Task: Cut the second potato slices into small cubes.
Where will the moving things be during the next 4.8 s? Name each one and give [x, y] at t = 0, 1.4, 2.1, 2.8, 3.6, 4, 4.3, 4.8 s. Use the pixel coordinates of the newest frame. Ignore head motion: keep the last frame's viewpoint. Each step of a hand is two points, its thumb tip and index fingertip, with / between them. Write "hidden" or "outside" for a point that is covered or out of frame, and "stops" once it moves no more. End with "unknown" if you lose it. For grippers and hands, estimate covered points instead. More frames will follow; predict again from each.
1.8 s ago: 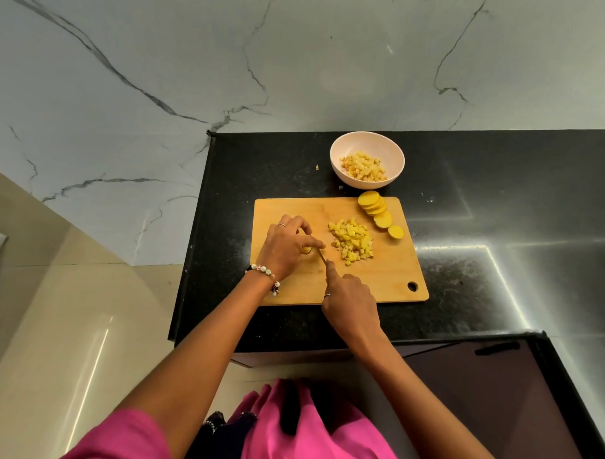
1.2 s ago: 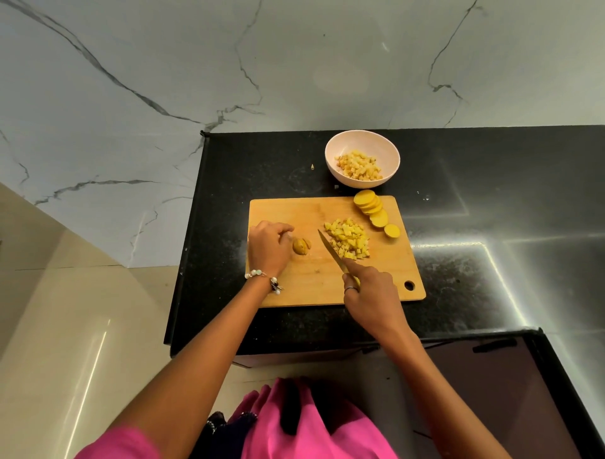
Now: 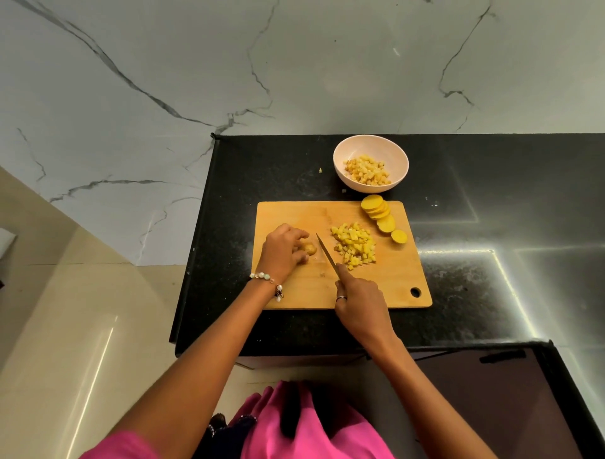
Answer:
small knife with yellow handle: [333, 261] [330, 263] [316, 257] [318, 262] [318, 266] [321, 263] [314, 263] [314, 274]
left hand: [307, 256]/[306, 237] [311, 252]/[305, 242] [310, 248]/[305, 240] [308, 252]/[299, 244] stops
right hand: [340, 282]/[339, 254] [340, 292]/[339, 256] [325, 283]/[323, 250] [328, 284]/[327, 252] [331, 296]/[328, 259] [330, 290]/[330, 255] [323, 290]/[322, 255] [326, 307]/[324, 268]

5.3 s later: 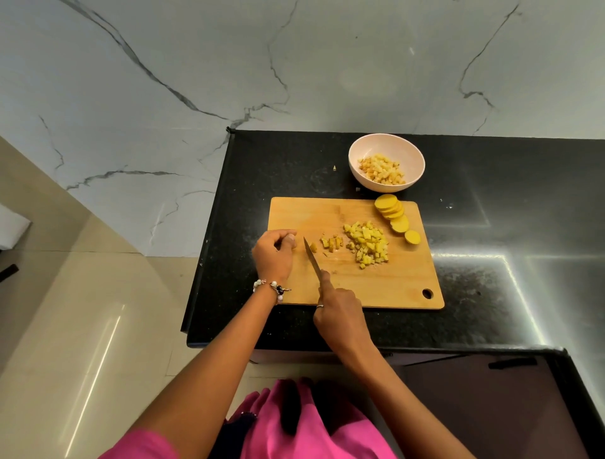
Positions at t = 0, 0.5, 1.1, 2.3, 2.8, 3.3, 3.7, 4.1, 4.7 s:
small knife with yellow handle: [317, 268] [364, 259] [396, 255] [422, 252] [434, 245] [425, 244] [419, 241] [363, 246] [342, 256]
stacked round potato slices: [386, 202] [386, 202] [386, 202] [386, 202] [388, 201] [382, 197] [364, 194] [324, 240] [323, 242]
left hand: [291, 235]/[292, 231] [299, 236]/[299, 233] [339, 258]/[375, 234] [371, 197]/[373, 195] [399, 201]/[378, 202] [394, 198]/[373, 204] [375, 191]/[357, 204] [341, 241]/[309, 246] [329, 250]/[319, 212]
right hand: [327, 297]/[326, 260] [370, 280]/[372, 253] [407, 280]/[404, 254] [432, 260]/[429, 251] [444, 251]/[438, 244] [432, 249]/[428, 243] [427, 247]/[425, 239] [369, 256]/[368, 243] [347, 276]/[351, 250]

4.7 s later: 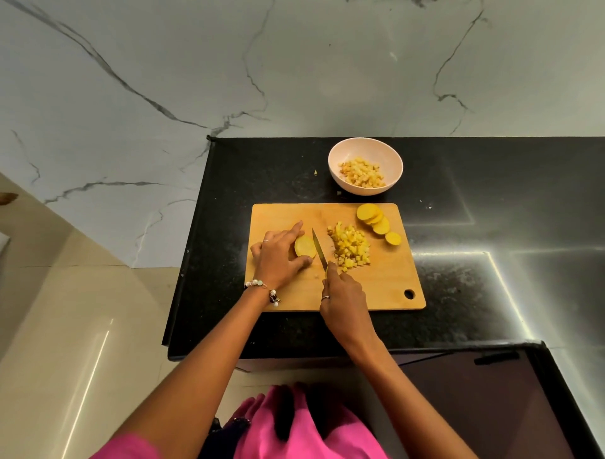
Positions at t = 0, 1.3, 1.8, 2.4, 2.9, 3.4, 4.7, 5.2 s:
small knife with yellow handle: [323, 260] [318, 262] [313, 257] [312, 258] [312, 268] [309, 257] [310, 278] [303, 255]
left hand: [310, 255]/[300, 218] [310, 256]/[299, 221] [309, 253]/[298, 221] [304, 256]/[293, 219] [306, 255]/[292, 219] [301, 255]/[290, 221] [303, 252]/[291, 224] [297, 251]/[286, 223]
right hand: [328, 280]/[331, 254] [328, 293]/[329, 258] [321, 288]/[323, 254] [320, 282]/[321, 249] [322, 304]/[323, 266] [316, 284]/[319, 250] [320, 316]/[322, 276] [311, 282]/[313, 249]

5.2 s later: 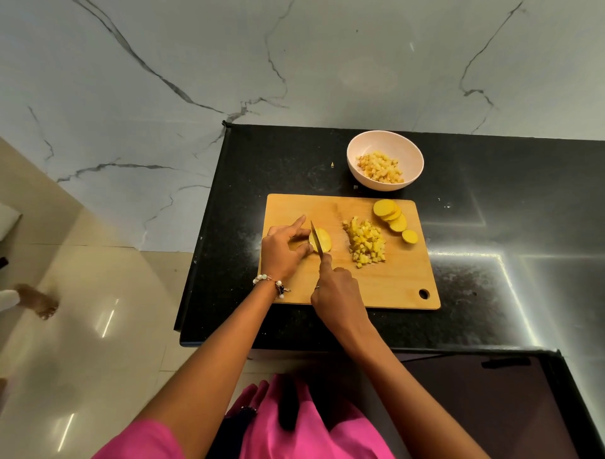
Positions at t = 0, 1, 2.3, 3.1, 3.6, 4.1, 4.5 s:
small knife with yellow handle: [320, 249] [344, 243] [336, 246] [332, 260] [330, 253] [323, 245] [328, 254]
left hand: [311, 243]/[302, 214] [331, 236]/[306, 228] [321, 245]/[317, 221] [320, 245]/[317, 225] stops
right hand: [326, 277]/[330, 242] [347, 270]/[352, 240] [346, 287]/[345, 255] [337, 334]/[341, 288] [338, 277]/[342, 247] [330, 284]/[334, 250] [336, 316]/[339, 275]

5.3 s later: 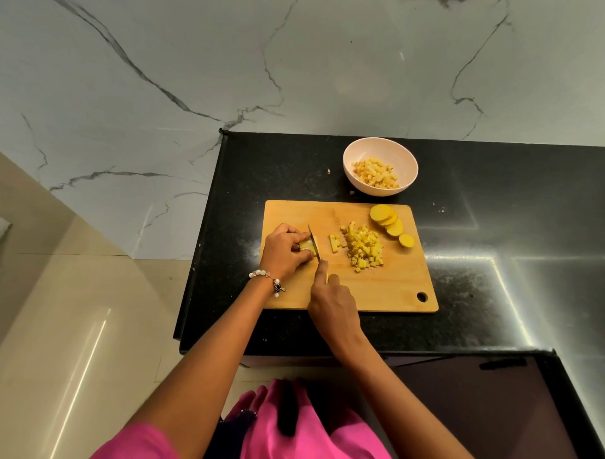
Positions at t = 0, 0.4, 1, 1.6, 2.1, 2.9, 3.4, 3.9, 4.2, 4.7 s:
small knife with yellow handle: [318, 255] [320, 265] [336, 260] [317, 256] [316, 265] [313, 258] [309, 255] [329, 260] [326, 257] [302, 265]
left hand: [312, 252]/[308, 231] [313, 251]/[306, 232] [312, 252]/[306, 231] [308, 249]/[301, 230] [310, 250]/[301, 232] [305, 249]/[298, 234] [304, 249]/[297, 236] [306, 251]/[298, 238] [306, 253]/[297, 238] [272, 237]/[277, 236]
right hand: [326, 291]/[329, 259] [326, 332]/[330, 289] [341, 295]/[346, 260] [325, 283]/[327, 251] [322, 333]/[325, 292] [321, 282]/[323, 249] [316, 282]/[317, 249] [337, 322]/[340, 282] [334, 282]/[338, 249] [312, 293]/[313, 258]

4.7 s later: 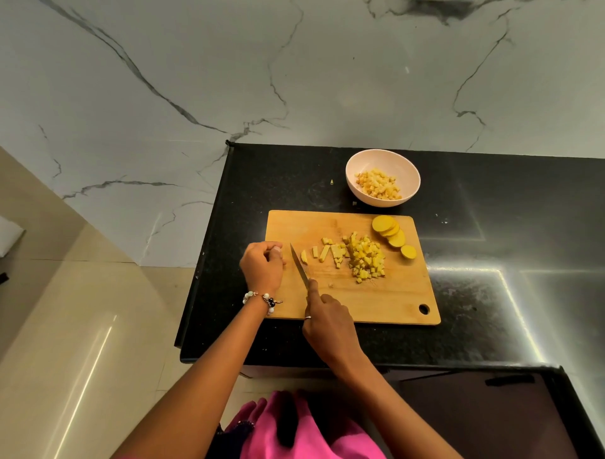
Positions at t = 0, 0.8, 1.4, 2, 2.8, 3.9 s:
small knife with yellow handle: [303, 274] [350, 278] [382, 265] [424, 265] [412, 259] [329, 269]
round potato slices: [383, 223] [383, 223] [383, 223] [387, 224] [379, 220] [312, 256]
left hand: [274, 247]/[279, 246] [282, 246]/[285, 243] [335, 260]/[371, 245] [389, 228]/[382, 206] [390, 230]/[378, 208] [321, 264]/[312, 232]
right hand: [313, 303]/[314, 268] [360, 294]/[361, 271] [398, 292]/[393, 270] [426, 276]/[430, 263] [418, 269]/[423, 258] [337, 298]/[340, 268]

